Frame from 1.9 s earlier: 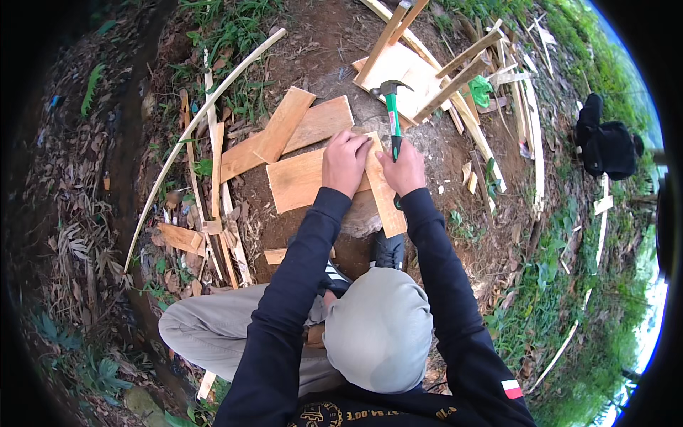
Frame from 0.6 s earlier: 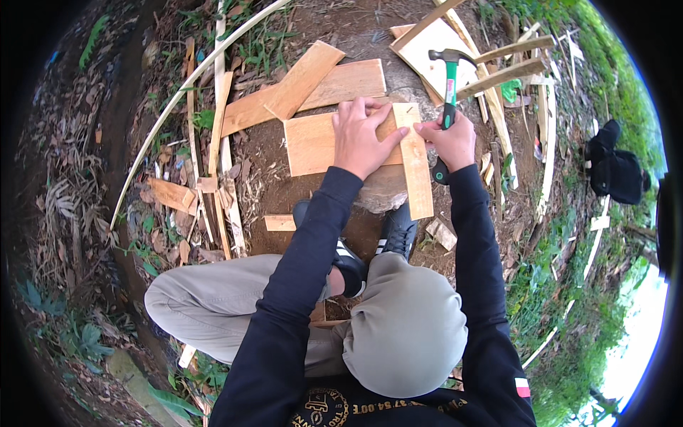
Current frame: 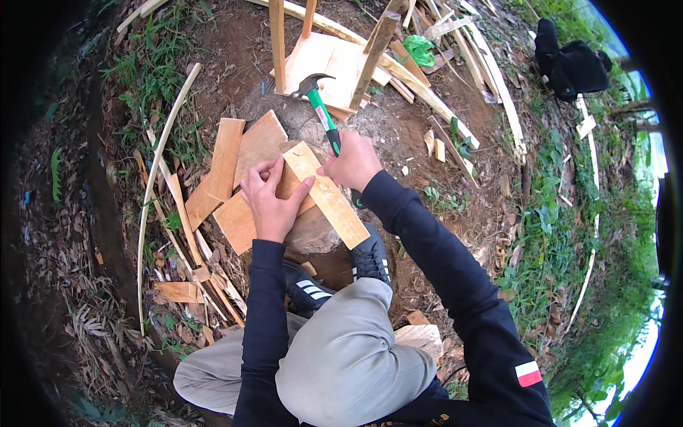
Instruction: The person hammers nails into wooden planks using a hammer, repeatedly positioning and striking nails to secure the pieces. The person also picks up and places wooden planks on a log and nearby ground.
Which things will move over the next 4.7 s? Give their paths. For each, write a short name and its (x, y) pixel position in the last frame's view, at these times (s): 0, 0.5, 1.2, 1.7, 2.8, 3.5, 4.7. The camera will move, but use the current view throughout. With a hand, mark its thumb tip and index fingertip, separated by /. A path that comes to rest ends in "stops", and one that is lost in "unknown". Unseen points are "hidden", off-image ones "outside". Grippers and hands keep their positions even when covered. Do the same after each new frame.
green-handled claw hammer: (322, 115) (322, 114) (325, 114) (325, 115) (340, 148) (337, 138) (339, 145)
narrow wooden plank: (327, 195) (323, 195) (326, 194) (331, 192) (336, 191) stops
wide wooden plank: (254, 209) (252, 208) (253, 209) (261, 209) (267, 204) stops
left hand: (310, 183)/(281, 160) (304, 183)/(278, 159) (308, 180)/(288, 156) (307, 163)/(293, 148) (305, 151)/(303, 154) stops
right hand: (321, 169)/(338, 158) (317, 169)/(334, 156) (324, 163)/(339, 153) (321, 166)/(337, 149) (368, 175)/(388, 170) stops

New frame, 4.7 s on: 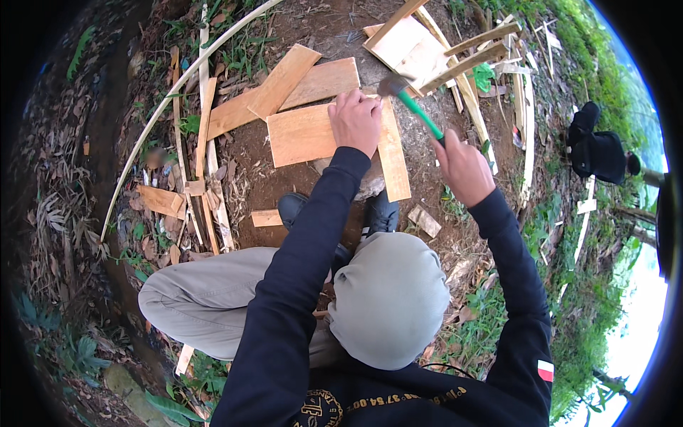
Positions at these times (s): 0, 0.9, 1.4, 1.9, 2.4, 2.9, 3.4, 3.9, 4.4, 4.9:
green-handled claw hammer: (418, 112) (416, 135) (414, 136) (419, 112) (421, 117) (428, 127) (406, 80) (401, 62) (399, 60) (434, 92)
left hand: (378, 107)/(375, 108) (378, 107)/(374, 107) (378, 108)/(374, 109) (379, 108)/(374, 110) (381, 107)/(376, 109) (380, 116)/(370, 97) (380, 120)/(373, 99) (385, 116)/(377, 96) (384, 116)/(379, 94) (383, 105)/(380, 98)
right hand: (434, 144)/(449, 149) (389, 167)/(409, 174) (389, 169)/(407, 175) (436, 141)/(451, 146) (432, 148)/(447, 156) (398, 156)/(412, 165) (384, 115)/(396, 113) (382, 95)/(397, 99) (384, 96)/(397, 97) (421, 116)/(429, 139)

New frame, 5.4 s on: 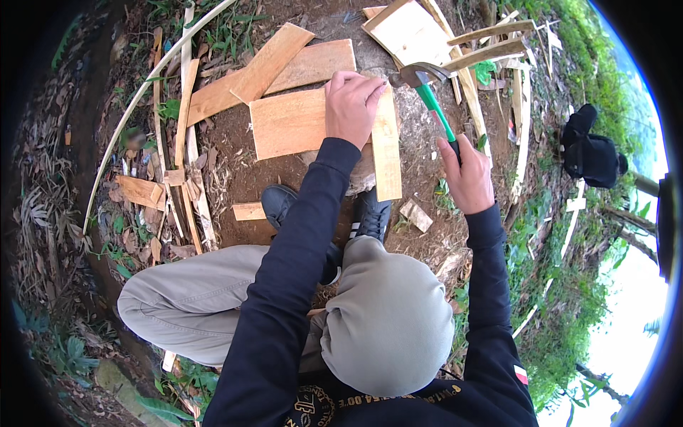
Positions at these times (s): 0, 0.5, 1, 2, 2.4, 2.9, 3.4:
green-handled claw hammer: (435, 108) (434, 101) (446, 88) (430, 102) (442, 109) (425, 98) (451, 95)
right hand: (441, 143)/(455, 155) (443, 133)/(458, 143) (447, 130)/(461, 142) (445, 135)/(459, 142) (446, 143)/(459, 150) (439, 130)/(453, 138) (446, 136)/(462, 147)

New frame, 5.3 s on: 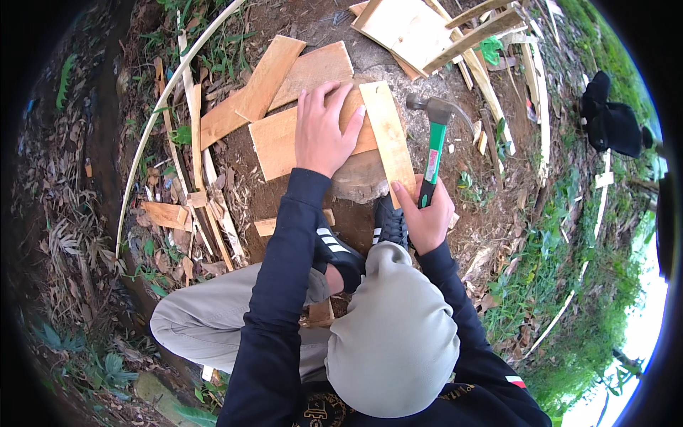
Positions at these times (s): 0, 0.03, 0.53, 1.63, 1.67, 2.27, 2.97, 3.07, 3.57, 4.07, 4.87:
green-handled claw hammer: (434, 155) (437, 156) (423, 169) (442, 135) (447, 140) (500, 187) (439, 86) (437, 87) (453, 103) (456, 124) (443, 106)
narrow wooden plank: (390, 143) (389, 143) (378, 146) (374, 181) (376, 190) (434, 179) (400, 152) (399, 150) (405, 134) stops
wide wooden plank: (304, 135) (304, 133) (303, 136) (345, 154) (342, 158) (350, 166) (342, 129) (343, 129) (330, 118) (327, 118) (331, 112)
left hand: (361, 111)/(350, 86) (362, 110)/(351, 86) (348, 113)/(340, 92) (316, 150)/(287, 131) (314, 150)/(287, 135) (328, 157)/(301, 153) (359, 122)/(321, 96) (359, 121)/(319, 97) (379, 115)/(364, 79) (390, 124)/(372, 74) (397, 104)/(385, 69)
right hand: (394, 186)/(417, 191) (397, 186)/(418, 191) (398, 192)/(410, 195) (407, 190)/(415, 161) (410, 195)/(422, 173) (431, 240)/(476, 240) (407, 114)/(415, 109) (405, 115)/(414, 112) (420, 138)/(431, 128) (420, 153)/(432, 146) (408, 145)/(423, 134)

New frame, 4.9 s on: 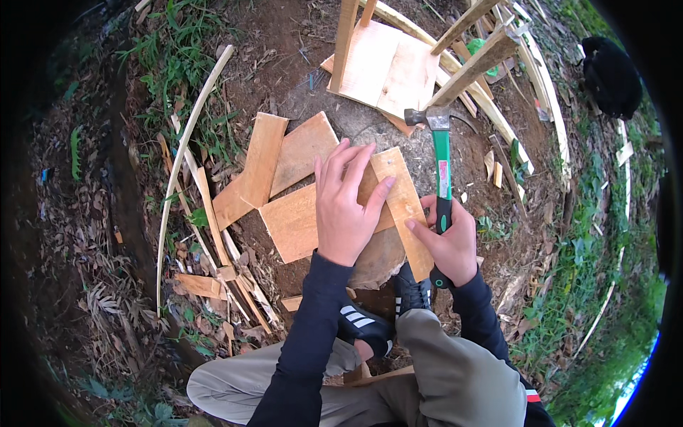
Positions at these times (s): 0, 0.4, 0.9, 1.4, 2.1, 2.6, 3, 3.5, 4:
green-handled claw hammer: (443, 171) (434, 173) (437, 171) (448, 177) (436, 167) (415, 175) (404, 174) (413, 167) (408, 138)
narrow wooden plank: (403, 212) (406, 214) (405, 216) (405, 216) (404, 214) (389, 225) (382, 225) (383, 224) (383, 216)
wide wooden plank: (320, 216) (322, 218) (321, 214) (319, 212) (319, 214) (307, 219) (306, 220) (306, 220) (298, 218)
left hand: (390, 188)/(369, 150) (391, 178)/(383, 159) (391, 180)/(388, 163) (394, 179)/(383, 156) (394, 183)/(376, 152) (371, 191)/(357, 162) (360, 194)/(349, 167) (362, 190)/(349, 162) (362, 182)/(348, 157)
right hand: (410, 225)/(425, 208) (411, 224)/(428, 208) (409, 225)/(424, 208) (432, 215)/(447, 214) (413, 218)/(426, 205) (394, 228)/(416, 219) (388, 229)/(406, 217) (390, 222)/(407, 207) (384, 193)/(396, 185)

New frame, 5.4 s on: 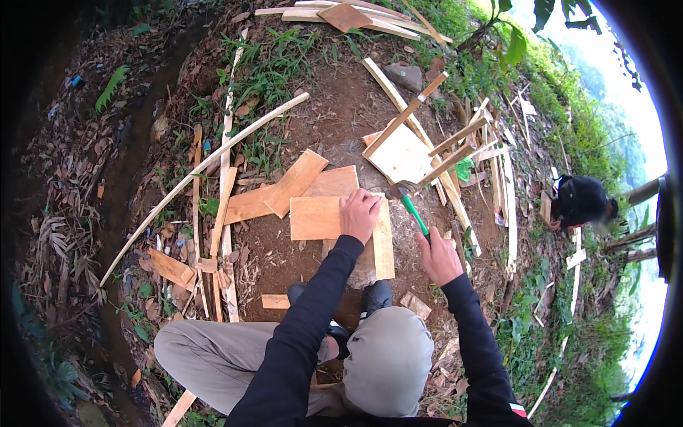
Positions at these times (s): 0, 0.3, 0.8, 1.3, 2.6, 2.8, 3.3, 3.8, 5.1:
green-handled claw hammer: (414, 213) (410, 206) (415, 204) (407, 208) (412, 218) (407, 221) (415, 214) (409, 216) (436, 272)
narrow wooden plank: (382, 237) (383, 236) (383, 236) (383, 237) (383, 237) (383, 237) (385, 237) (382, 237) (381, 278)
wide wooden plank: (332, 218) (332, 217) (331, 216) (331, 218) (331, 217) (330, 217) (331, 217) (328, 217) (358, 241)
left hand: (380, 201)/(377, 201) (381, 201)/(379, 202) (380, 204)/(378, 200) (378, 209)/(374, 192) (380, 209)/(376, 190) (380, 209)/(376, 189) (381, 209)/(376, 190) (380, 208)/(371, 188) (367, 249)/(347, 229)
right hand: (419, 235)/(428, 239) (419, 226)/(430, 231) (420, 227)/(431, 232) (413, 230)/(423, 236) (416, 239)/(426, 243) (414, 238)/(424, 241) (413, 236)/(422, 241) (408, 239)/(416, 244) (394, 294)/(416, 291)

